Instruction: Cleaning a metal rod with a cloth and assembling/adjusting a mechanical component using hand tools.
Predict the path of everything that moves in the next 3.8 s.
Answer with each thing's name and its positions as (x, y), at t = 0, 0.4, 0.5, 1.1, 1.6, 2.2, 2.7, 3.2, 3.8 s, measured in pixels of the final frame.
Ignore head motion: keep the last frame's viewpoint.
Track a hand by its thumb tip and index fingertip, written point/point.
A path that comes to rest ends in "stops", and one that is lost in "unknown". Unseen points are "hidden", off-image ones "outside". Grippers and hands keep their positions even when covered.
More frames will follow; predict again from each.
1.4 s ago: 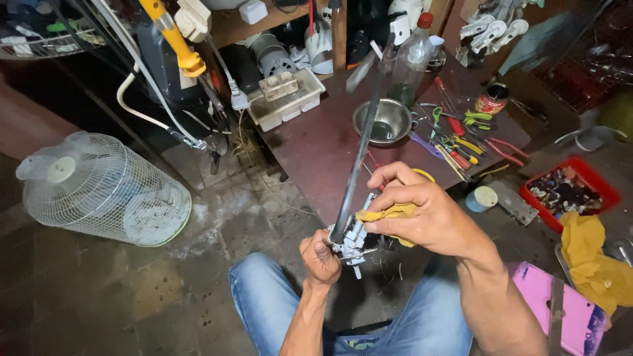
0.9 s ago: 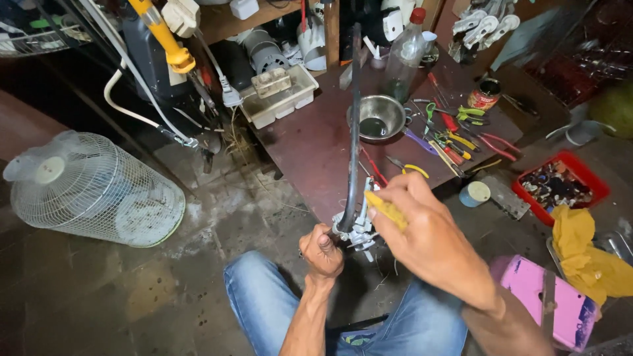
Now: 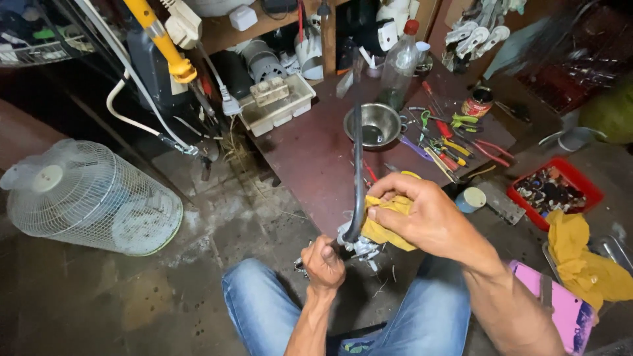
bent dark metal rod with silver mechanism: (359, 183) (350, 160) (349, 166) (344, 171) (367, 204) (333, 175) (337, 181) (261, 155) (254, 140)
small yellow cloth: (386, 222) (368, 203) (358, 218) (331, 221) (379, 88) (339, 219) (364, 224) (434, 243) (415, 230)
left hand: (326, 252)/(334, 253) (324, 253)/(332, 251) (325, 251)/(333, 251) (322, 257)/(332, 261) (322, 286)/(332, 287) (319, 266)/(329, 266) (302, 251)/(315, 251) (253, 223)/(250, 230) (236, 188)/(247, 197)
right hand: (372, 211)/(370, 203) (371, 204)/(377, 181) (361, 224)/(359, 190) (334, 215)/(329, 206) (380, 73)/(385, 72) (330, 227)/(327, 213) (365, 226)/(366, 207) (430, 241)/(427, 239) (408, 227)/(408, 232)

